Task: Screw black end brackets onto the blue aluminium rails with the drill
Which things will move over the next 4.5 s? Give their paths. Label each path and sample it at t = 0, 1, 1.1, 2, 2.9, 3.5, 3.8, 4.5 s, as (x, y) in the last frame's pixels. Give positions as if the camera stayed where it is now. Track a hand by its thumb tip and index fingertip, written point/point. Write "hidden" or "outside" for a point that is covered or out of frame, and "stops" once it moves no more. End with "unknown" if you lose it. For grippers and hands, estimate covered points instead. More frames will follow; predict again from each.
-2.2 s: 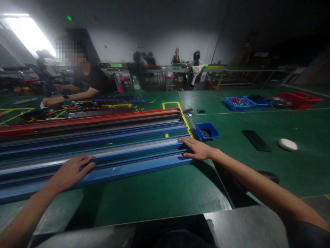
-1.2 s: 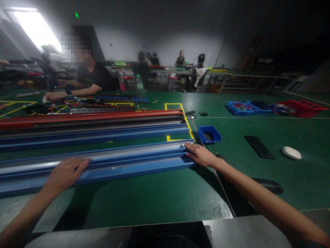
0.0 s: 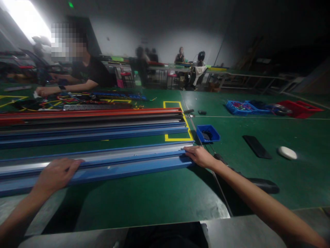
blue aluminium rail: (98, 136) (98, 136) (98, 136) (99, 137) (100, 140) (97, 142) (97, 142) (97, 146)
left hand: (78, 164)/(82, 164) (106, 138)/(106, 135) (106, 138)/(105, 135) (102, 138)/(102, 139) (101, 138)/(98, 142) (102, 138)/(96, 144) (102, 138)/(97, 144) (101, 139)/(94, 144)
right hand: (186, 154)/(180, 149) (178, 135)/(179, 127) (178, 135)/(179, 128) (179, 138)/(180, 132) (181, 142)/(183, 139) (182, 142)/(186, 142) stops

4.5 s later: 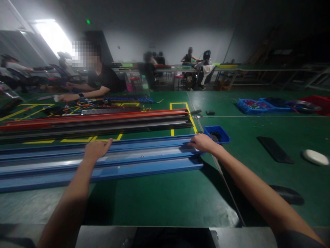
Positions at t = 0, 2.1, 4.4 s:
blue aluminium rail with black end bracket: (108, 173) (90, 177) (108, 142)
blue aluminium rail: (108, 147) (97, 151) (97, 151)
left hand: (112, 140)/(106, 146) (71, 184)/(74, 185) (85, 149)/(87, 149)
right hand: (189, 143)/(193, 146) (198, 162)/(198, 162) (198, 133)/(198, 134)

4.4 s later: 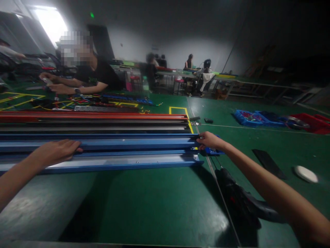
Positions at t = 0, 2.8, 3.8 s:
blue aluminium rail with black end bracket: (101, 144) (118, 137) (90, 140)
blue aluminium rail: (101, 154) (101, 154) (94, 149)
right hand: (196, 141)/(197, 143) (188, 134)/(189, 132) (181, 142)/(181, 145)

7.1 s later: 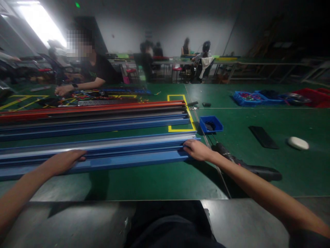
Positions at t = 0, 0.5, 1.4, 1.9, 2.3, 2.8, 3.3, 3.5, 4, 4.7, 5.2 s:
blue aluminium rail with silvery channel: (101, 145) (98, 145) (99, 142) (100, 138) (102, 134) (104, 132) (102, 132) (100, 131) (102, 132) (108, 135) (118, 134)
blue aluminium rail: (101, 162) (109, 160) (109, 160) (109, 160) (109, 160) (109, 160) (109, 160) (109, 160) (109, 160) (108, 163) (104, 161)
left hand: (80, 160)/(85, 154) (78, 152)/(75, 154) (81, 148)/(83, 139) (83, 144)/(86, 134) (84, 140)/(87, 132) (85, 139)/(88, 131) (83, 140)/(89, 132) (84, 138)/(90, 132) (89, 133)/(90, 130) (144, 163)/(140, 150) (129, 161)/(125, 150)
right hand: (184, 148)/(184, 149) (182, 140)/(181, 128) (177, 136)/(177, 123) (175, 133)/(176, 120) (174, 131)/(175, 118) (174, 129)/(174, 117) (174, 127)/(176, 116) (174, 128)/(177, 116) (174, 127)/(177, 116) (183, 118)/(185, 114) (185, 116)/(186, 113)

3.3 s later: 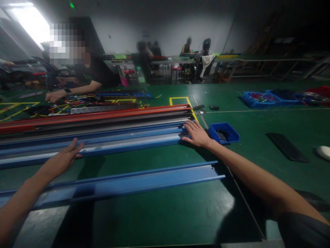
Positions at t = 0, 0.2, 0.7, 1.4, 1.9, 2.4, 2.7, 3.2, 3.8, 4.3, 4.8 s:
blue aluminium rail with silvery channel: (95, 148) (93, 148) (95, 150) (97, 176) (117, 175) stops
blue aluminium rail: (108, 186) (108, 186) (108, 186) (102, 194) (98, 188) (96, 185) (92, 184) (91, 184) (94, 182) (87, 220) (104, 214)
left hand: (75, 156)/(82, 145) (76, 155)/(83, 145) (81, 150)/(82, 145) (148, 187)/(142, 168) (129, 183)/(124, 168) (114, 182)/(113, 170) (105, 183)/(104, 169) (98, 183)/(98, 172) (98, 183)/(98, 171) (155, 196)/(154, 171) (196, 190)/(186, 189)
right hand: (181, 139)/(182, 124) (181, 139)/(183, 124) (181, 139)/(183, 124) (191, 127)/(192, 121) (193, 125)/(194, 121) (201, 118)/(200, 117) (209, 113)/(205, 118) (217, 118)/(213, 119) (219, 120)/(216, 121) (183, 194)/(176, 181) (191, 198)/(184, 186)

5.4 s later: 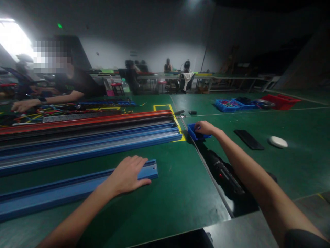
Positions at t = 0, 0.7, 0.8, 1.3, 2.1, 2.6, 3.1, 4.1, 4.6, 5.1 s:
blue aluminium rail: (77, 191) (78, 184) (77, 183) (74, 182) (64, 185) (64, 185) (72, 183) (76, 182) stops
black end brackets: hidden hidden (199, 131) (200, 127) (170, 150) (165, 154) (162, 158) (163, 160) (163, 160) (163, 163)
left hand: (151, 181)/(148, 161) (146, 174)/(143, 159) (144, 173)/(142, 157) stops
right hand: (198, 130)/(195, 130) (198, 129)/(198, 129) (199, 127)/(198, 128) (202, 122)/(199, 118) (169, 149)/(163, 150) (166, 154)/(160, 152) (163, 158)/(162, 155) (166, 157)/(162, 156) (165, 154)/(167, 155) (165, 158)/(168, 156)

